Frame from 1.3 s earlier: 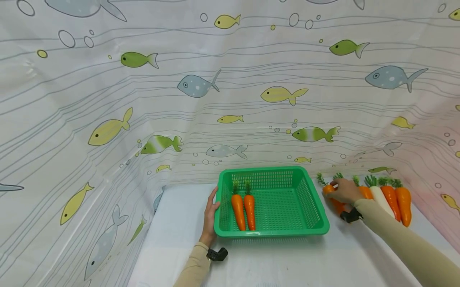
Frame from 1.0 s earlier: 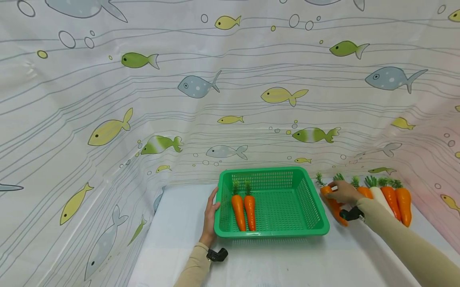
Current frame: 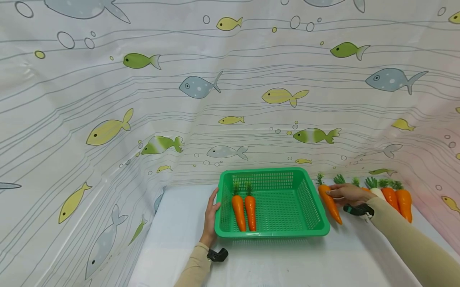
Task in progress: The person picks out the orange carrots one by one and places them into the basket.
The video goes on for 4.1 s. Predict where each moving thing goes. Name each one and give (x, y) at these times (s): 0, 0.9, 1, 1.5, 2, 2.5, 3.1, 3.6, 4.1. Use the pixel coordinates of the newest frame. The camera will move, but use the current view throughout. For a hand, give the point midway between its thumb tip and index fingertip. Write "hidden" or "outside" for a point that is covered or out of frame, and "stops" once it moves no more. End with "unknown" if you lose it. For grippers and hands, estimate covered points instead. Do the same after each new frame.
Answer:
orange carrot with green top: (330, 203) (330, 192) (329, 191) (327, 187) (322, 184) (314, 185) (302, 185) (290, 190) (282, 190)
right hand: (326, 192) (327, 179) (327, 178) (325, 174) (321, 170) (310, 171) (297, 173) (285, 177) (277, 178)

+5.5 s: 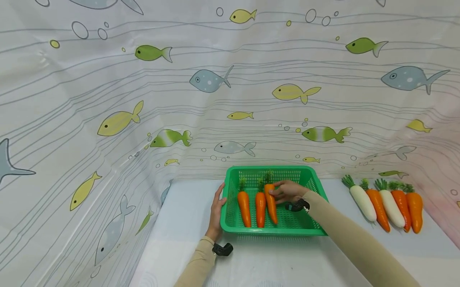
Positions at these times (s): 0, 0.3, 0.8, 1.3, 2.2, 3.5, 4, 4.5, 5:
orange carrot with green top: (271, 203) (268, 205) (267, 207) stops
right hand: (267, 190) (265, 193) (263, 195) (260, 198) (259, 199) (261, 198) (269, 195) (285, 180) (317, 172)

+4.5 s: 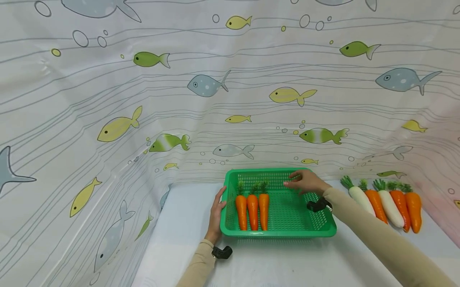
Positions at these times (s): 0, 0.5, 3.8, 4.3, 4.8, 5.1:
orange carrot with light green top: (377, 206) hidden (375, 211) (376, 207) (367, 203) (361, 203)
right hand: (284, 181) (315, 174) (367, 199) (369, 194) (363, 190) (358, 190)

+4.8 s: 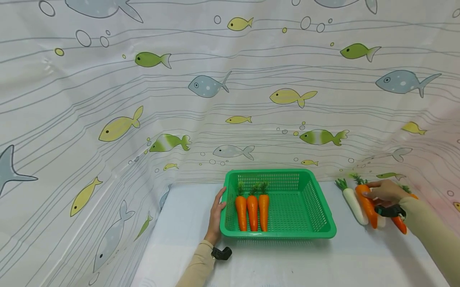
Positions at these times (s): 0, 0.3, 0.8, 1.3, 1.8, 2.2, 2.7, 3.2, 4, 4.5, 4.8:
orange carrot with light green top: (367, 204) (361, 204) (351, 200) (339, 195) (327, 192) (320, 190) (312, 192) (299, 192) (282, 197) (277, 200) (277, 201)
right hand: (363, 191) (357, 191) (347, 187) (336, 181) (324, 178) (316, 176) (307, 178) (295, 178) (278, 184) (275, 189) (275, 190)

